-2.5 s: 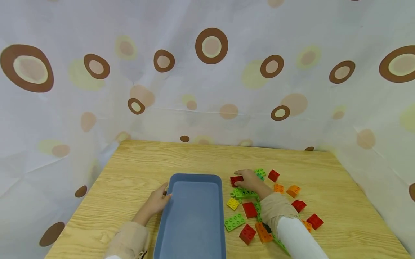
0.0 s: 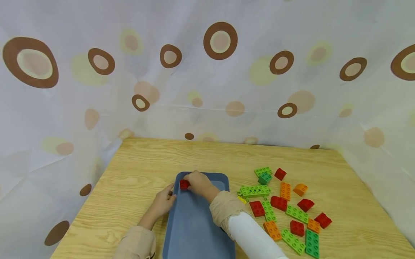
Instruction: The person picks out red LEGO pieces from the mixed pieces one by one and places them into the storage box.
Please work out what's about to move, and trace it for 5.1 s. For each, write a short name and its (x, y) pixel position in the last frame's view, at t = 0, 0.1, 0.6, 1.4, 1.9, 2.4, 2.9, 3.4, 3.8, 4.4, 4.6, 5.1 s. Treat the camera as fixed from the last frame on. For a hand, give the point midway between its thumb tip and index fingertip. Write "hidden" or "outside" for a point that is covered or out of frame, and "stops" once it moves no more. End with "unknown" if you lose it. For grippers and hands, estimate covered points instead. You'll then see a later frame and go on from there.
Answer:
red sloped brick: (257, 209) (257, 209) (257, 209) (257, 209) (257, 209) (257, 209) (258, 210) (258, 209) (256, 199) (229, 182) (219, 182) (205, 186)
right hand: (192, 183) (191, 184) (192, 183) (223, 167) (251, 175) (259, 201) (258, 207) (257, 206) (255, 197) (229, 182) (219, 181) (206, 184)

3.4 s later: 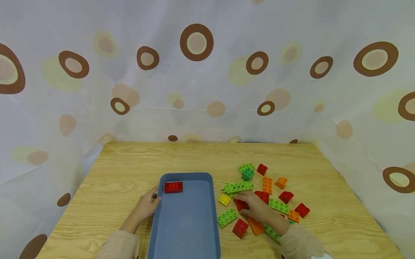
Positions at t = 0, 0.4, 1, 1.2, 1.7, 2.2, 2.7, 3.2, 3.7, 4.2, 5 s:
red sloped brick: (241, 205) (239, 195) (212, 181) (202, 181) (188, 186) (194, 187) stops
right hand: (240, 202) (238, 193) (212, 180) (202, 180) (190, 184) (196, 186) (196, 185) (201, 177) (223, 190) (235, 216) (238, 219)

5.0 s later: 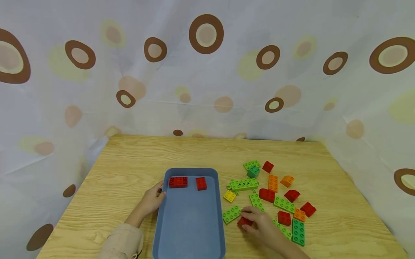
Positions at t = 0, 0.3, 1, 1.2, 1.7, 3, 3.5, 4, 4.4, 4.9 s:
tall red square brick: (244, 222) (240, 213) (205, 193) (191, 187) (175, 187) (175, 193) stops
right hand: (243, 216) (238, 207) (205, 190) (192, 183) (174, 182) (177, 185) (217, 168) (283, 182) (291, 190) (291, 192)

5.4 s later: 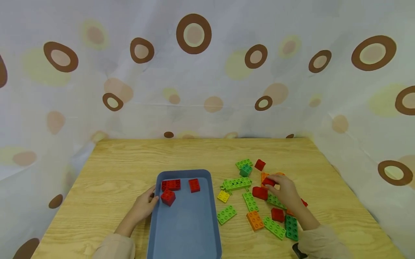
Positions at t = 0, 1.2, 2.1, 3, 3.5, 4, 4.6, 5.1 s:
red sloped brick: (269, 182) (190, 189) (186, 203) stops
right hand: (268, 179) (191, 187) (187, 201) (210, 180) (256, 186) (275, 207) (274, 210) (272, 202)

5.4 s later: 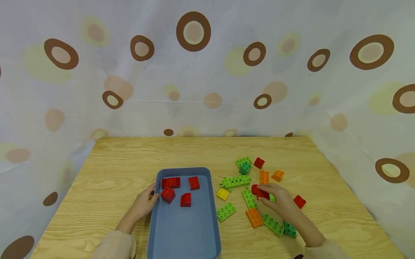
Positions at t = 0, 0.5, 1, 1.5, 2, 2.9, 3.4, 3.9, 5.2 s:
red square brick: (263, 194) (232, 185) (205, 188) (200, 195) stops
red rounded brick: (256, 189) (256, 189) (256, 189) (256, 189) (256, 189) (256, 189) (259, 189) (259, 189) (227, 182)
right hand: (261, 190) (231, 183) (206, 186) (200, 193) (201, 195) (250, 175) (259, 187) (259, 188) (229, 179)

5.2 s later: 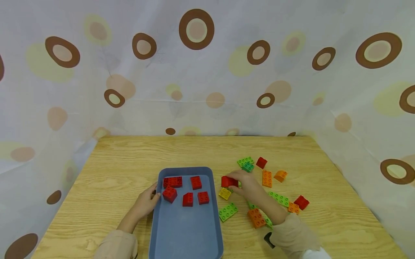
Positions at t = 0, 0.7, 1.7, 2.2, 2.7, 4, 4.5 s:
red rounded brick: (230, 182) (187, 209) (185, 219) stops
red sloped brick: (302, 202) (302, 202) (302, 202) (302, 202) hidden (293, 190) (267, 184)
right hand: (231, 180) (190, 206) (188, 216) (219, 186) (286, 184) (289, 186) (264, 180)

